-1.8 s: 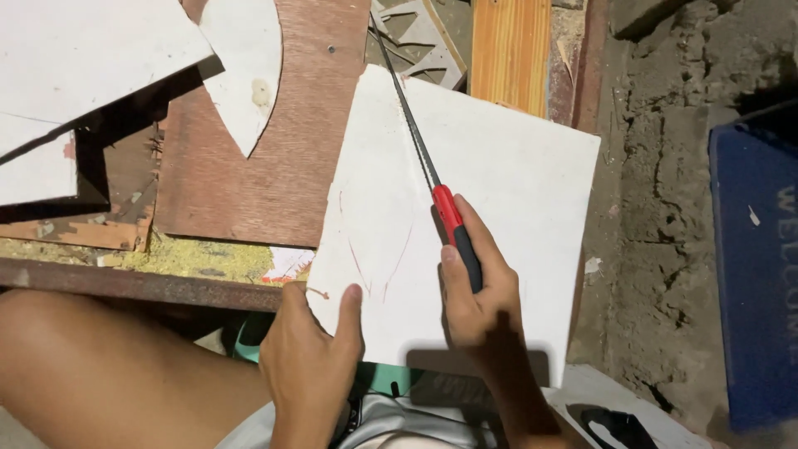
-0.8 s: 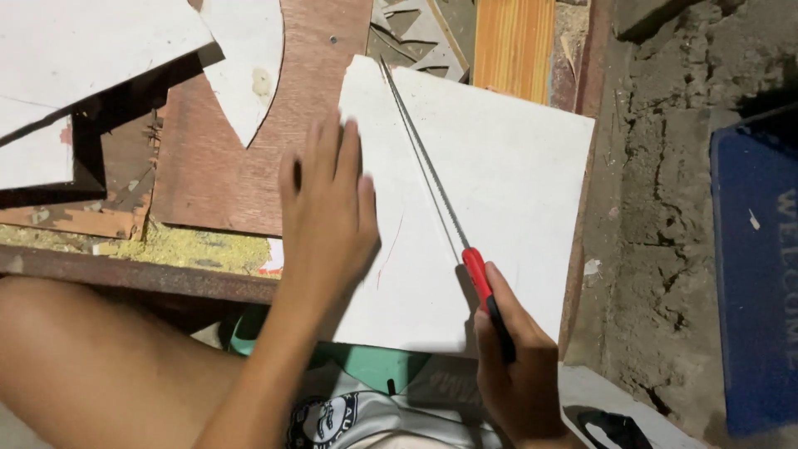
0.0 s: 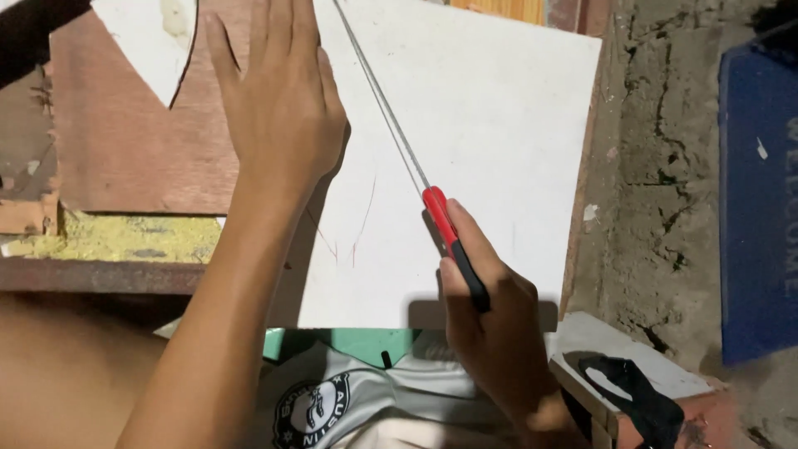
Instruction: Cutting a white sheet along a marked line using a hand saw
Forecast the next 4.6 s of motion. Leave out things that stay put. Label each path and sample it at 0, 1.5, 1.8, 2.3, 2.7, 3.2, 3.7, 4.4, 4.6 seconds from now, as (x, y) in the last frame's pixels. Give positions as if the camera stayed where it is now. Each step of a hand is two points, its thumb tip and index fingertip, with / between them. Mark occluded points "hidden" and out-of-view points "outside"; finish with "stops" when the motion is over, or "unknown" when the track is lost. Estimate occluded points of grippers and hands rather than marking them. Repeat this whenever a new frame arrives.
hand saw with red and black handle: (430, 190) (417, 188) (431, 197) (436, 188) (461, 202) (461, 232) (452, 212) (427, 159) (405, 120)
left hand: (316, 56)/outside (313, 98)/(302, 22) (319, 103)/(306, 23) (319, 94)/(306, 22) (313, 96)/(298, 20) (319, 98)/(312, 22) (329, 100)/(325, 23) (324, 98)/(321, 22) (331, 96)/(322, 18)
right hand: (451, 268)/(445, 207) (443, 266)/(440, 206) (449, 267)/(451, 208) (459, 258)/(451, 200) (473, 279)/(481, 223) (483, 307)/(494, 252) unknown

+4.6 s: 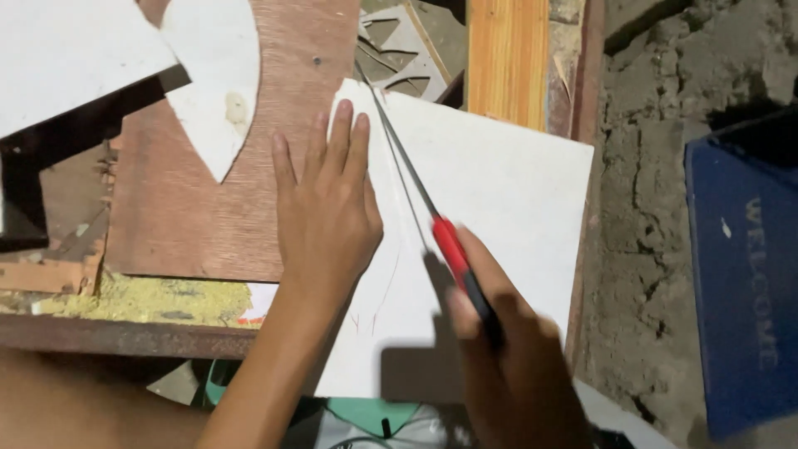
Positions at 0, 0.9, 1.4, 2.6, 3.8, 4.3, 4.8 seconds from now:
hand saw with red and black handle: (440, 222) (420, 183) (406, 148) (421, 183) (397, 136) (478, 210) hidden
white sheet with red marked lines: (449, 249) (447, 254) (452, 267) (442, 245) (449, 256) (457, 248) (465, 245)
left hand: (364, 184)/(365, 123) (364, 184)/(366, 124) (371, 177)/(374, 122) (359, 177)/(358, 114) (366, 171)/(363, 114) (356, 171)/(353, 108) (360, 171)/(362, 106)
right hand: (459, 296)/(451, 235) (442, 249)/(440, 196) (420, 195)/(413, 150) (452, 246)/(445, 190) (410, 169)/(396, 133) (512, 267)/(496, 199) unknown

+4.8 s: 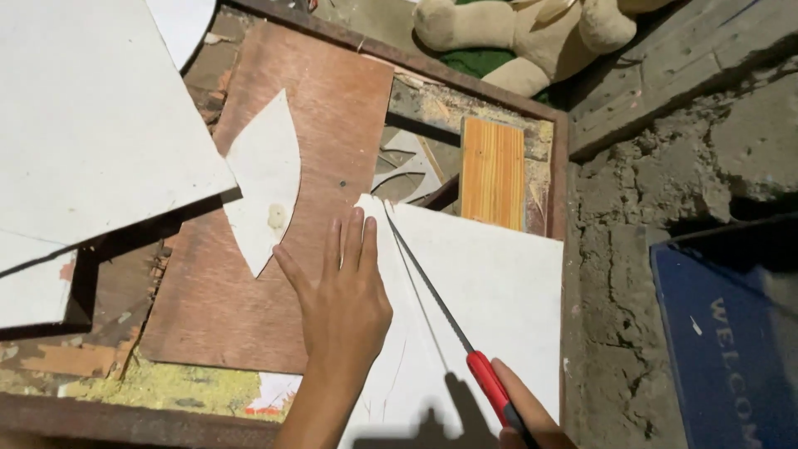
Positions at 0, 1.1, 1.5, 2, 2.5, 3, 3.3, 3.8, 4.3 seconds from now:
hand saw with red and black handle: hidden (428, 278) (405, 254) (443, 320) (406, 257) (403, 257) (430, 278) (425, 285) (446, 304)
white sheet with red marked lines: (454, 343) (443, 336) (440, 331) (435, 341) (437, 352) (438, 332) (442, 349) (447, 328) (439, 324)
left hand: (364, 271)/(369, 219) (360, 270)/(366, 218) (363, 269)/(366, 219) (366, 280)/(375, 223) (369, 276)/(378, 228) (366, 269)/(367, 220) (373, 272)/(380, 224) (370, 270)/(371, 219) (359, 260)/(351, 211)

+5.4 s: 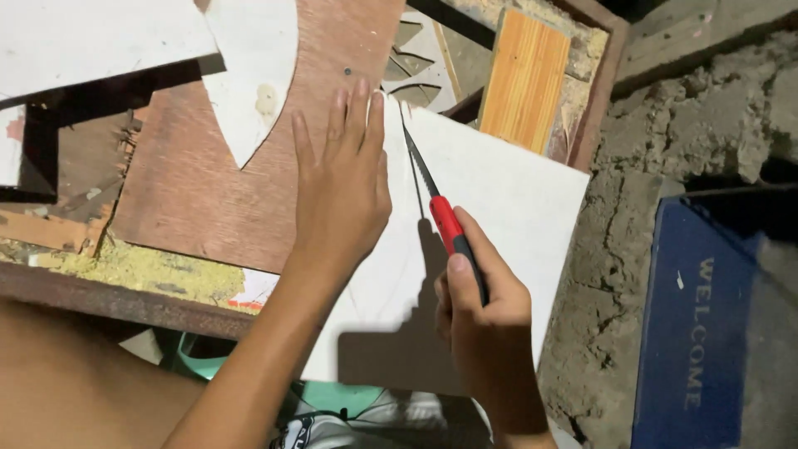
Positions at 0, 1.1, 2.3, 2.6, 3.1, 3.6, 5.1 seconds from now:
hand saw with red and black handle: (438, 200) (435, 254) (437, 279) (406, 161) (420, 159) (414, 156) (409, 149)
white sheet with red marked lines: (441, 249) (419, 256) (420, 253) (424, 248) (426, 253) (438, 268) (434, 265)
left hand: (380, 157)/(382, 96) (368, 157)/(381, 101) (363, 156)/(380, 100) (374, 154)/(381, 100) (369, 160)/(382, 103) (373, 155)/(383, 102) (369, 161)/(367, 106)
right hand: (458, 257)/(451, 205) (449, 319)/(455, 258) (448, 352)/(460, 293) (418, 206)/(419, 168) (448, 182)/(439, 154) (427, 192)/(430, 162) (413, 204)/(426, 169)

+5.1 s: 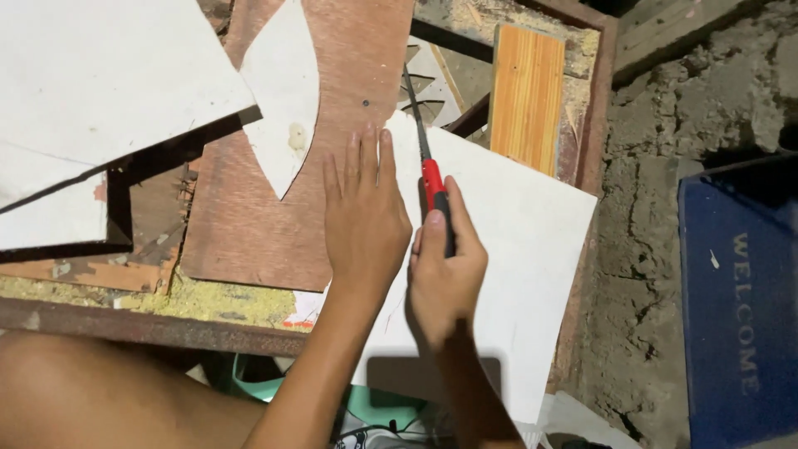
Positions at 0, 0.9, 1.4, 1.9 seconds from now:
hand saw with red and black handle: (429, 165) (474, 77) (575, 300) (514, 333)
right hand: (439, 214)/(446, 181) (487, 93)/(477, 85) (600, 384)/(603, 319) (553, 417)/(534, 352)

